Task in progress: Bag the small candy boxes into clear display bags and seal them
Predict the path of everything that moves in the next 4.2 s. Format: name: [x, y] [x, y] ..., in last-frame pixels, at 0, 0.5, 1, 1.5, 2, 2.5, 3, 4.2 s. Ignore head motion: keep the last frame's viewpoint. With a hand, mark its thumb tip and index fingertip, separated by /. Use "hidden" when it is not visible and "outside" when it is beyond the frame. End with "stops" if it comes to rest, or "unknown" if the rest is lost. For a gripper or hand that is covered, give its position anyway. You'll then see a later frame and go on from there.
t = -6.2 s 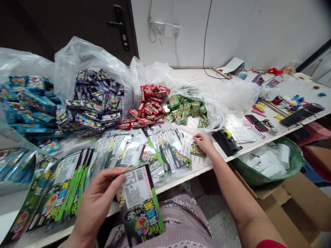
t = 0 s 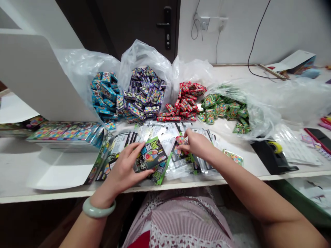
black and green printed display bag: [147, 156] [148, 159] [156, 161] [155, 159] [138, 153] [118, 154] [147, 160] [131, 168]
red candy box: [182, 143] [182, 147] [178, 154] [175, 149] hidden hidden hidden hidden
purple candy box: hidden hidden hidden hidden hidden [150, 110] [180, 139] [166, 168]
left hand: [150, 168]/[145, 143] [149, 171]/[148, 145] [157, 178]/[155, 147] [159, 176]/[156, 146] [149, 167]/[138, 140] [131, 166]/[117, 142] [149, 170]/[146, 146] [165, 156]/[163, 155]
right hand: [182, 145]/[186, 138] [188, 156]/[175, 140] [182, 164]/[168, 144] [173, 164]/[168, 140] [163, 133]/[160, 129] [154, 112]/[153, 112] [184, 142]/[184, 137] [166, 173]/[169, 157]

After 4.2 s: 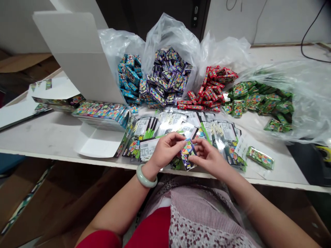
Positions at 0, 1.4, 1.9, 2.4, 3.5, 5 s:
black and green printed display bag: [154, 149] [175, 147] [167, 145] [143, 144] [125, 142] [163, 148]
purple candy box: [188, 154] [199, 141] hidden hidden hidden hidden
left hand: [188, 143]/[185, 142] [171, 163]/[174, 137] [168, 161]/[165, 134] [151, 158]/[145, 133] [130, 162]/[120, 138] [161, 161]/[161, 138]
right hand: [187, 160]/[189, 145] [197, 153]/[189, 131] [191, 142]/[184, 131] [166, 129]/[163, 123] [122, 97]/[120, 96] [197, 143]/[193, 121]

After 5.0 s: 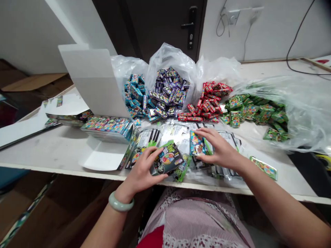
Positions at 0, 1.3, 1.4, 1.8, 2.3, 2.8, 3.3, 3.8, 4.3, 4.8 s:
black and green printed display bag: [165, 159] [197, 194] [197, 199] [194, 183] [196, 188] [196, 188] [195, 188] [194, 187] [195, 184] [199, 184]
blue candy box: [197, 143] [193, 159] [194, 164] [194, 153] [195, 159] [194, 161] [194, 163] hidden hidden hidden
left hand: [164, 173]/[163, 150] [189, 180]/[181, 157] [191, 184]/[183, 158] [187, 171]/[179, 148] [186, 161]/[187, 163] [191, 161]/[188, 160] [187, 167]/[189, 167] [187, 163]/[189, 162] [190, 160]/[191, 160] [194, 161]/[195, 160]
right hand: [198, 153]/[193, 132] [205, 171]/[200, 159] [206, 174]/[201, 167] [208, 168]/[210, 153] [207, 161]/[207, 165] [200, 162]/[202, 162] [204, 170]/[201, 166] [205, 165]/[202, 164] [249, 140]/[245, 141] [244, 142]/[246, 144]

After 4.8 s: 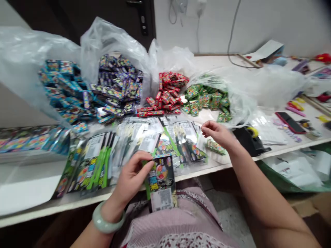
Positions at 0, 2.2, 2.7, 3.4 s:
black and green printed display bag: [161, 183] [144, 149] stops
right hand: [199, 130]/[201, 132] [227, 141]/[224, 139] [218, 151]/[218, 142] [220, 151]/[222, 143]

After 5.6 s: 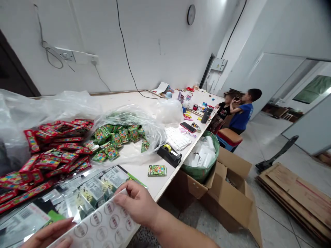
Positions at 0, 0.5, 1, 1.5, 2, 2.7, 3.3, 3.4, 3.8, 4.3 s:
sheet of round seal stickers: [101, 226] outside outside outside outside outside outside outside stops
right hand: [107, 203]/[112, 200] [115, 207]/[121, 214] [111, 227]/[120, 225] [110, 226]/[122, 223] [116, 221]/[122, 224] [106, 246]/[108, 224] [100, 245]/[109, 245] [101, 245]/[109, 245] [102, 245]/[111, 242] [102, 241]/[113, 243]

